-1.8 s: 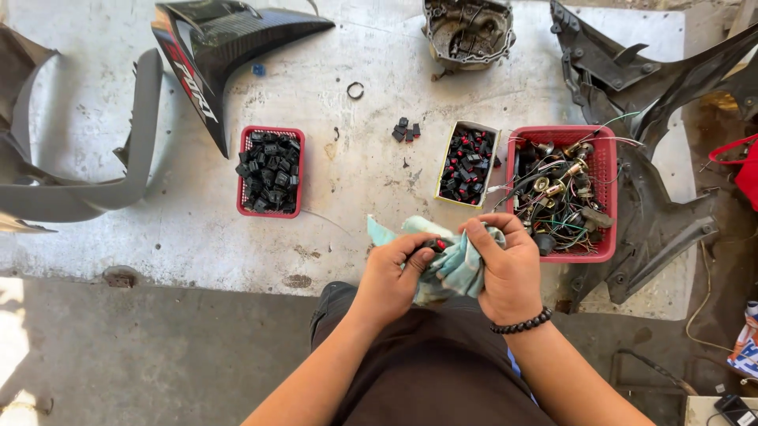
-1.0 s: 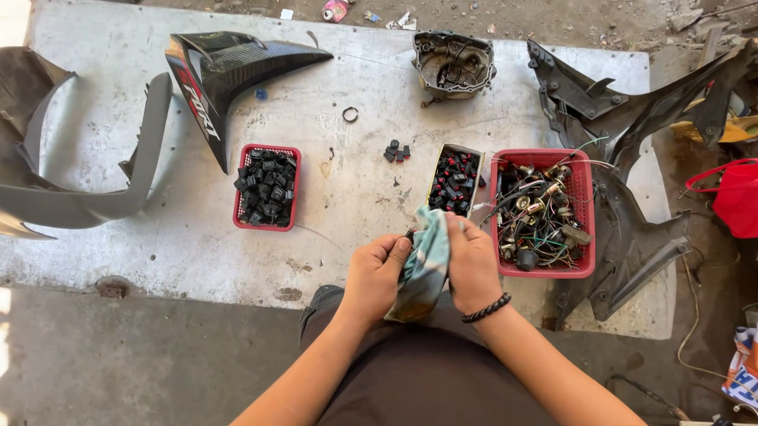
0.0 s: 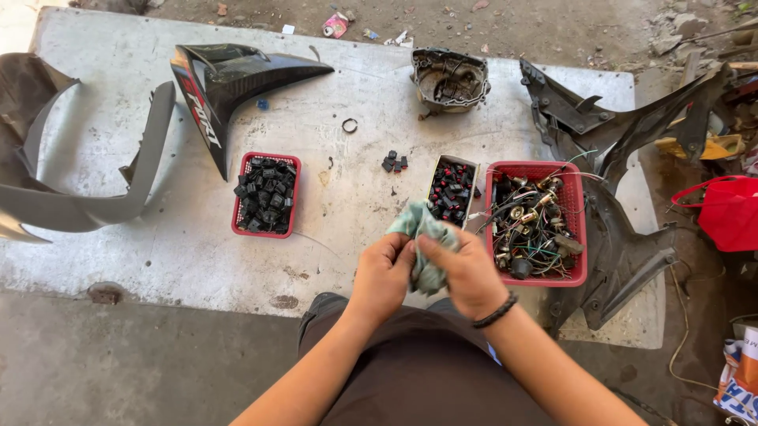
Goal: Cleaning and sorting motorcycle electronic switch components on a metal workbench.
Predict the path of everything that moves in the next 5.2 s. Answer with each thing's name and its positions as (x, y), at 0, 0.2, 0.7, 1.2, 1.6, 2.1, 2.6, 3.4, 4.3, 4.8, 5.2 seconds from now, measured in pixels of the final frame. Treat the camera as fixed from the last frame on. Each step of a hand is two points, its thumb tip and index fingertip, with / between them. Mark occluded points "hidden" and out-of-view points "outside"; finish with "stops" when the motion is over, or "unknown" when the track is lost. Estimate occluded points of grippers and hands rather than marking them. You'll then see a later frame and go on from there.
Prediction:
light blue cloth: (424, 243) (424, 246) (430, 243) (429, 259) (433, 259) (441, 264) (419, 268) (416, 240) (381, 228) (380, 223) (386, 213)
black switch with red button: hidden hidden hidden hidden (420, 246) (427, 246) (413, 221) hidden hidden hidden hidden
left hand: (414, 244)/(417, 251) (412, 243)/(416, 251) (418, 249)/(420, 250) (420, 263)/(421, 278) (420, 259)/(420, 268) (423, 253)/(423, 266) (411, 224)/(408, 230) (415, 220)/(412, 226) (378, 196)/(372, 185) (378, 196)/(374, 197) (375, 194)/(377, 200)
right hand: (424, 241)/(416, 235) (422, 240)/(422, 235) (421, 246)/(417, 231) (424, 261)/(419, 246) (424, 257)/(424, 240) (464, 231)/(439, 243) (419, 246)/(418, 245) (426, 218)/(422, 221) (380, 195)/(381, 195) (381, 197)/(380, 198) (392, 203)/(396, 196)

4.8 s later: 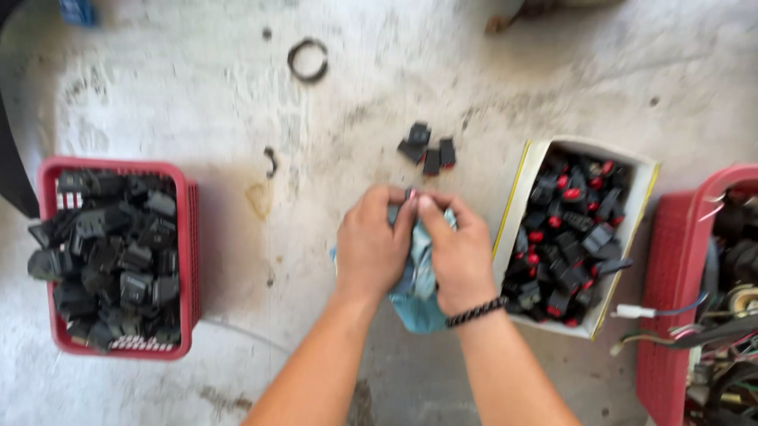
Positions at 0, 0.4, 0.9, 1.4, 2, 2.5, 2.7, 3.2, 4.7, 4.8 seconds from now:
light blue cloth: (419, 270) (434, 248) (459, 260) (458, 276) (469, 296) (509, 304) (510, 310) (512, 302) (523, 272) (506, 274)
black switch with red button: (410, 195) (417, 199) (446, 230) (455, 229) (460, 246) (505, 256) (508, 261) (512, 246) (495, 227) (491, 227)
left hand: (413, 201)/(403, 201) (406, 198)/(411, 204) (445, 230)/(446, 221) (445, 230)/(460, 236) (453, 252)/(468, 247) (490, 262)/(505, 261) (498, 269)/(510, 269) (501, 250)/(515, 244) (487, 247)/(497, 226) (487, 247)/(496, 222)
right hand: (421, 203)/(417, 196) (450, 223)/(458, 197) (469, 227)/(478, 205) (456, 240)/(468, 242) (466, 262)/(467, 233) (510, 271)/(530, 250) (503, 273)/(519, 252) (521, 263)/(542, 229) (554, 227)/(531, 208) (554, 225)/(513, 203)

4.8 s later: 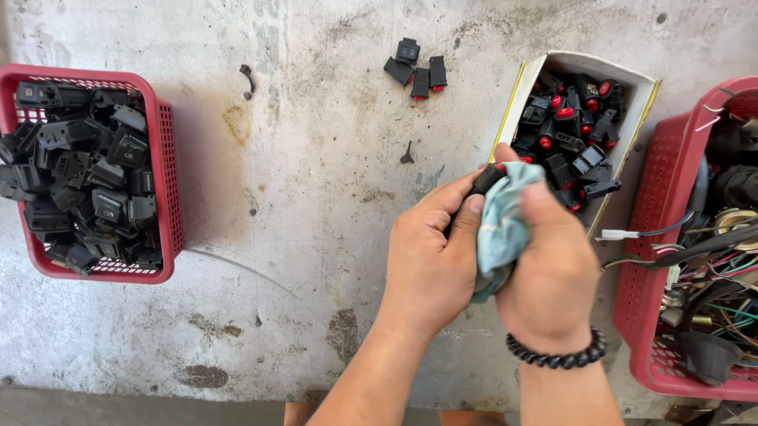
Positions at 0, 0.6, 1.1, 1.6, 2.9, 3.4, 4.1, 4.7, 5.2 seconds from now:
light blue cloth: (502, 227) (501, 248) (552, 256) (430, 181) (450, 196) (469, 186) (459, 216) (453, 225) (530, 248)
black switch with red button: (488, 179) (495, 197) (534, 160) stops
square black switch: (407, 51) (407, 51) (407, 51) (407, 51) (425, 151) (443, 172) (418, 181) (434, 194) (511, 199)
left hand: (484, 197)/(494, 171) (487, 209)/(499, 195) (533, 197)/(519, 222) (414, 116)/(398, 98) (430, 173)/(434, 147) (437, 195)/(443, 160) (404, 188)/(425, 172) (427, 197)/(419, 191) (521, 211)/(504, 188)
right hand: (556, 172)/(512, 152) (507, 195)/(493, 187) (591, 205)/(572, 200) (434, 155)/(445, 131) (448, 171)/(444, 139) (482, 147)/(465, 153) (485, 172)/(457, 177) (462, 185)/(453, 178) (546, 204)/(536, 195)

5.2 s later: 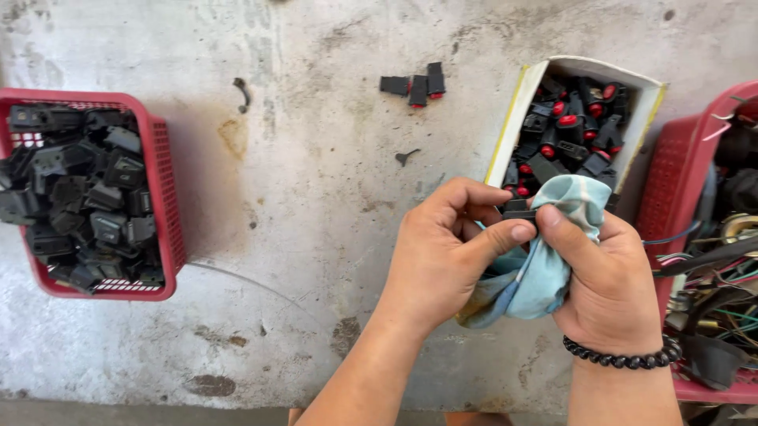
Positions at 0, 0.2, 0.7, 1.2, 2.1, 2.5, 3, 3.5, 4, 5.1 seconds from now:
light blue cloth: (539, 260) (573, 254) (503, 211) (421, 187) (450, 245) (437, 266) (444, 276) (441, 282) (444, 274) (491, 286)
square black switch: (519, 213) (569, 191) (585, 86) stops
black switch with red button: (394, 85) (394, 85) (394, 85) (394, 85) (434, 184) (429, 202) (426, 219) (421, 221) (418, 221) (483, 225)
left hand: (529, 227)/(512, 200) (572, 208)/(555, 183) (480, 168)/(482, 178) (406, 114)/(396, 82) (431, 189)/(438, 209) (416, 205)/(435, 219) (419, 230)/(437, 234) (416, 229)/(434, 243) (405, 230)/(427, 250) (476, 208)/(481, 244)
right hand: (556, 216)/(545, 205) (595, 204)/(579, 196) (523, 164)/(509, 161) (437, 112)/(439, 111) (451, 201)/(467, 174) (438, 221)/(446, 190) (492, 213)/(446, 197) (478, 207)/(434, 200) (481, 208)/(453, 192) (513, 241)/(493, 223)

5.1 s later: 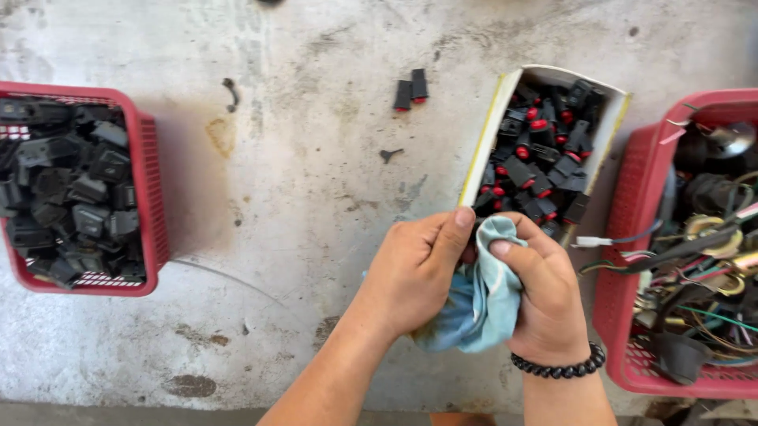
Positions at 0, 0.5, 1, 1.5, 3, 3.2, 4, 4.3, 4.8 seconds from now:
light blue cloth: (483, 290) (472, 254) (407, 209) (408, 204) (403, 250) (408, 264) (502, 259) (464, 234) (405, 184)
black switch with red button: (476, 228) (503, 135) (503, 135) (503, 135) (503, 135) (503, 135) (503, 135) hidden hidden
black switch with red button: (403, 96) (403, 96) (403, 96) (378, 140) hidden (377, 201) (452, 150) (482, 129) (482, 129)
left hand: (469, 212)/(474, 248) (451, 177)/(450, 211) (405, 134)/(383, 115) (395, 160)/(381, 146) (387, 217)/(379, 214) (398, 221)/(384, 214) (516, 207)/(497, 213) (464, 172)/(456, 187) (401, 109)/(405, 67)
right hand: (504, 245)/(485, 228) (498, 202)/(488, 193) (423, 147)/(416, 141) (421, 144)/(422, 127) (406, 206)/(396, 203) (428, 202)/(398, 207) (548, 205)/(527, 185) (492, 185)/(484, 168) (430, 116)/(418, 107)

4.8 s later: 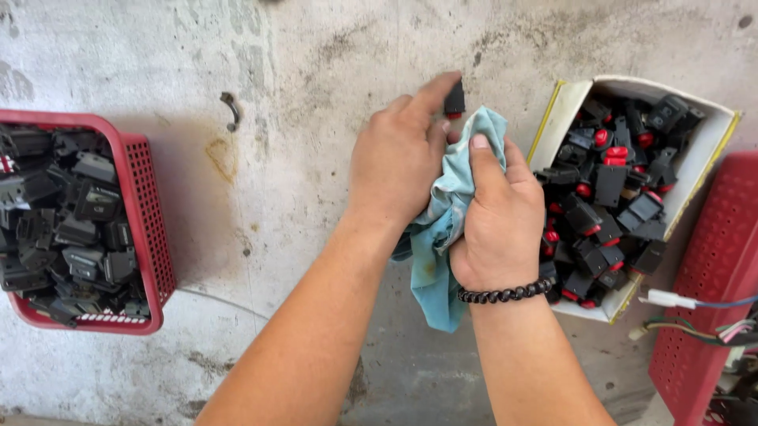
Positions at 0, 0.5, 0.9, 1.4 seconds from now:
light blue cloth: (448, 215) (444, 221) (459, 311) outside
black switch with red button: (455, 98) (452, 119) (429, 292) hidden
left hand: (445, 124)/(453, 74) (449, 140)/(447, 107) (437, 265)/(437, 224) outside
right hand: (482, 137)/(467, 123) (474, 148)/(463, 131) (494, 242)/(466, 229) outside

